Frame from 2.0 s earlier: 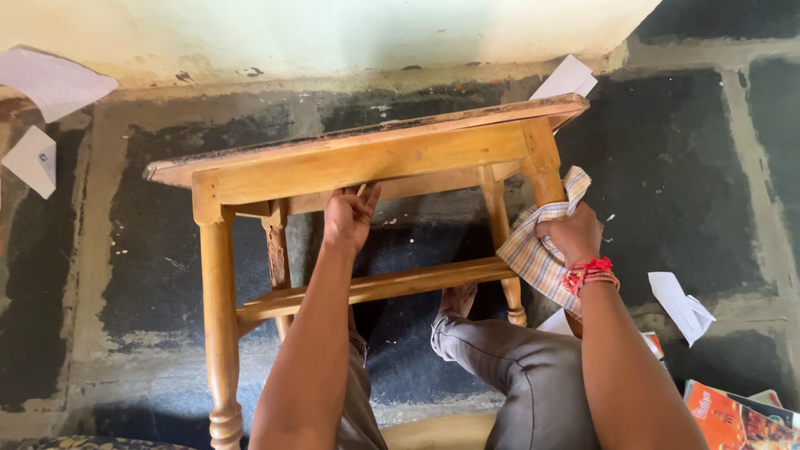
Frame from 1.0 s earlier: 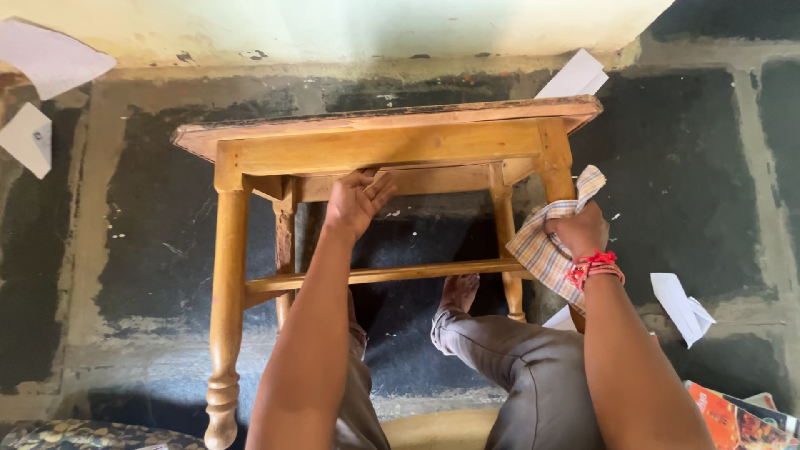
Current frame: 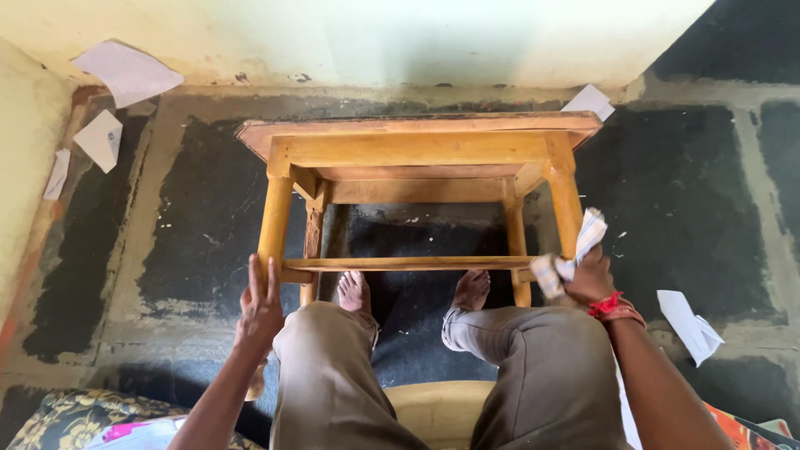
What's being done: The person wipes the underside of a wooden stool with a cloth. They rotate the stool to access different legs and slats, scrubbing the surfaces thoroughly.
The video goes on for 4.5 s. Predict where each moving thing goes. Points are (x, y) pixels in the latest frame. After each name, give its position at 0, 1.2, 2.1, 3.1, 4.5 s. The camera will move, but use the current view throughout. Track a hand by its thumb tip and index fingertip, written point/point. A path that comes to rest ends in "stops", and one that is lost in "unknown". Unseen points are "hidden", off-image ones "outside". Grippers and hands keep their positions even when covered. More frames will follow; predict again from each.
wooden stool: (419, 212) (425, 212) (410, 183) (413, 153) (414, 154)
checked cloth: (578, 252) (615, 288) (619, 239) (562, 253) (541, 277)
left hand: (273, 303)/(270, 257) (287, 356)/(280, 357) (235, 265)/(210, 243) (233, 140)/(201, 128) (285, 287)/(254, 277)
right hand: (552, 265)/(596, 244) (580, 333)/(612, 319) (613, 229)/(640, 217) (573, 275)/(586, 265) (555, 297)/(566, 264)

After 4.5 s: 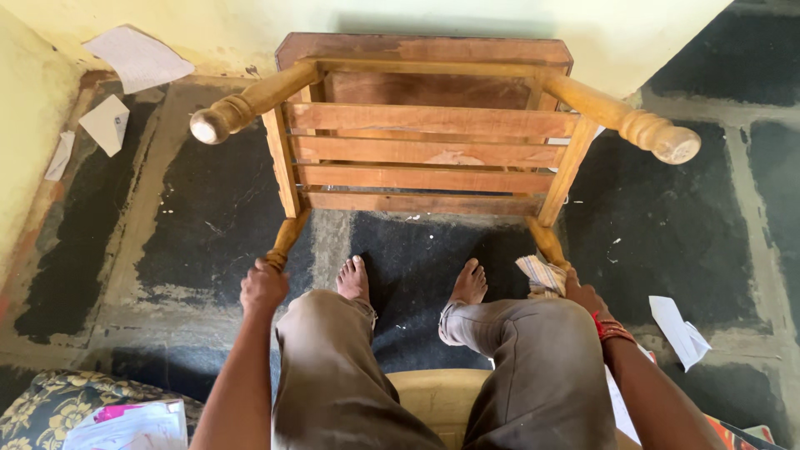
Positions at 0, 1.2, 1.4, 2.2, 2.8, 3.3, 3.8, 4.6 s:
wooden stool: (425, 148) (421, 152) (424, 155) (429, 161) (425, 155) (424, 154) (425, 153) (424, 165)
checked cloth: (544, 275) (549, 274) (551, 270) (615, 352) (569, 264) (574, 248) (574, 236) (577, 244)
left hand: (290, 273)/(259, 263) (267, 295)/(251, 273) (265, 295)/(249, 280) (264, 309)/(247, 285) (250, 272)/(247, 269) (249, 243)/(251, 248) (249, 224)/(251, 230) (243, 234)/(246, 238)
right hand: (557, 295)/(570, 263) (573, 291)/(584, 287) (580, 301)/(586, 299) (593, 295)/(599, 307) (597, 277)/(598, 280) (593, 258)/(605, 255) (599, 246)/(605, 240) (605, 248)/(607, 251)

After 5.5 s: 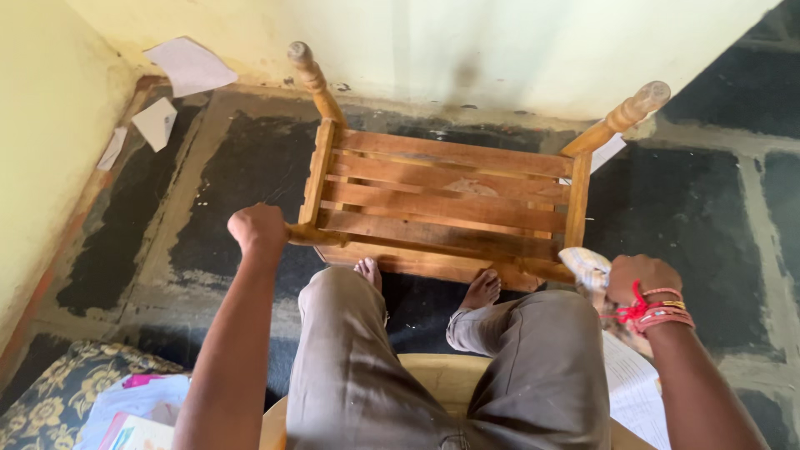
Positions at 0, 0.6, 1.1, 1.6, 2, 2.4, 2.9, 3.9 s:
wooden stool: (446, 196) (451, 210) (445, 211) (446, 217) (448, 218) (447, 218) (448, 213) (436, 203)
checked cloth: (591, 275) (596, 280) (599, 277) (597, 282) (594, 277) (597, 279) (595, 278) (474, 203)
left hand: (275, 228)/(272, 228) (280, 233)/(274, 229) (273, 232)/(272, 229) (272, 230)/(272, 226) (278, 240)/(276, 236) (275, 241)/(274, 240) (305, 247)/(287, 238) (461, 232)/(456, 226)
right hand: (620, 284)/(621, 282) (623, 279)/(625, 278) (627, 274)/(629, 273) (623, 285)/(626, 280) (624, 278)/(625, 277) (626, 276)/(626, 273) (622, 281)/(624, 278) (471, 211)/(488, 178)

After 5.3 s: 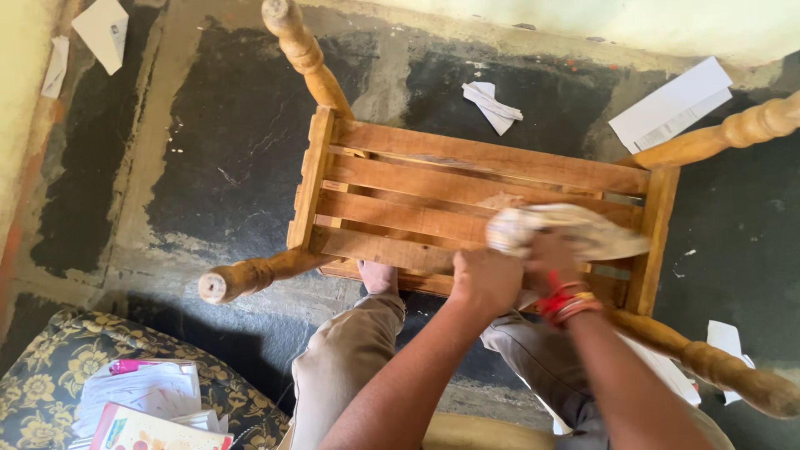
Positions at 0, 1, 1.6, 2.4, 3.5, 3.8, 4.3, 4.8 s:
wooden stool: (478, 212) (480, 217) (489, 216) (495, 220) (506, 217) (508, 217) (494, 207) (475, 187)
checked cloth: (556, 231) (498, 230) (616, 233) outside (724, 355) (717, 348) (680, 351) (676, 302)
left hand: (512, 286)/(505, 276) (491, 265)/(488, 262) (590, 220)/(584, 199) (630, 262)/(629, 252) (622, 302)/(629, 290) (628, 304)/(637, 291) (626, 305)/(631, 288) (600, 275)/(605, 265)
right hand: (528, 254)/(532, 252) (489, 272)/(489, 253) (615, 196)/(627, 180) outside (750, 312)/(749, 332) (756, 307)/(757, 327) (704, 296)/(704, 314) (703, 263)/(695, 267)

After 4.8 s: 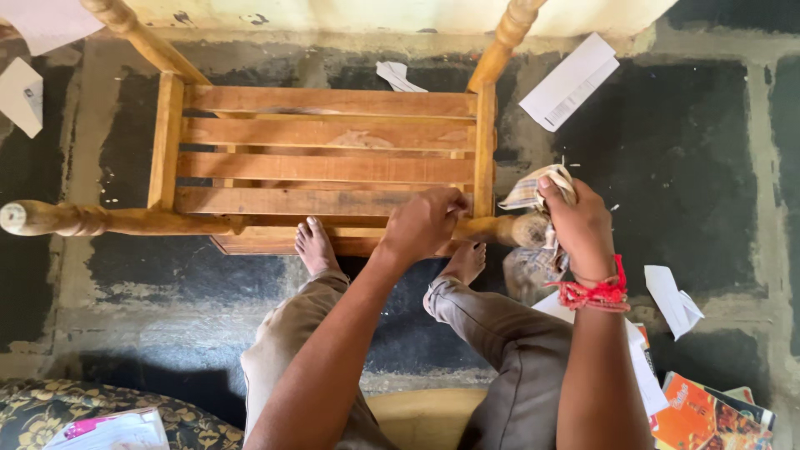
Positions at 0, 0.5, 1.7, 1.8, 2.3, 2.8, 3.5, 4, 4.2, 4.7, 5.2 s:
checked cloth: (538, 225) (556, 202) (509, 195) (504, 191) (497, 192) (430, 214) (479, 196) (485, 187) (483, 184) (560, 175) (531, 259)
left hand: (460, 212)/(465, 203) (472, 206)/(472, 201) (463, 163)/(464, 171) (457, 155)/(455, 161) (439, 146)/(463, 157) (404, 140)/(443, 165) (477, 185)/(472, 169) (428, 176)/(433, 162) (428, 172)/(426, 156) (434, 184)/(442, 159) (476, 232)/(498, 214)
right hand: (544, 183)/(548, 192) (578, 189)/(560, 185) (517, 169)/(530, 150) (511, 172)/(523, 155) (515, 168)/(525, 155) (459, 205)/(461, 163) (510, 180)/(508, 168) (545, 167)/(548, 157) (543, 157)/(547, 153) (655, 156)/(669, 143) (555, 197)/(546, 202)

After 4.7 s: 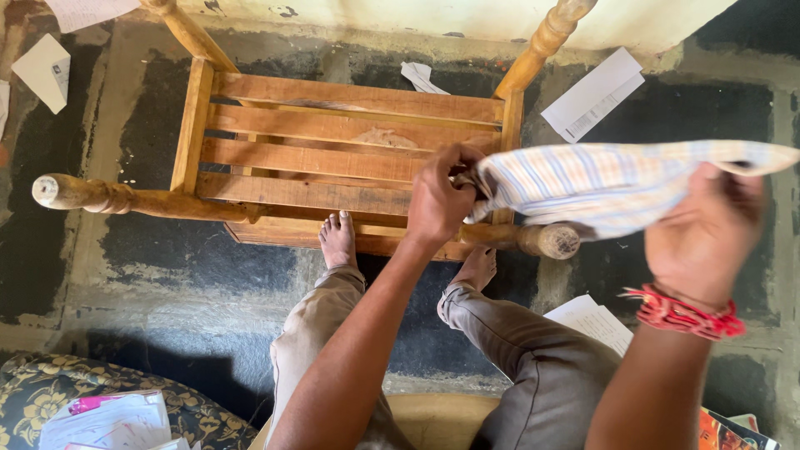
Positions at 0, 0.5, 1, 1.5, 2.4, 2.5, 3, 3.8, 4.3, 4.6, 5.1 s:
checked cloth: (600, 185) (560, 268) (518, 245) (521, 245) (528, 247) (527, 248) (530, 249) (530, 250) (510, 246) (555, 239) (509, 227)
left hand: (466, 187)/(476, 162) (505, 238)/(529, 221) (479, 228)/(481, 213) (478, 233)/(480, 219) (476, 228)/(479, 223) (477, 227)/(479, 221) (478, 231)/(480, 222) (478, 224)/(483, 218) (476, 228)/(483, 219) (477, 217)/(480, 213) (469, 206)/(470, 204)
right hand: (702, 172)/(719, 159) (590, 208)/(577, 212) (519, 250)/(536, 239) (532, 218)/(538, 237) (553, 205)/(534, 210) (541, 208)/(528, 218) (542, 210)/(535, 226) (539, 204)/(525, 221) (514, 234)/(540, 233) (513, 219)/(515, 230) (435, 248)/(435, 235)

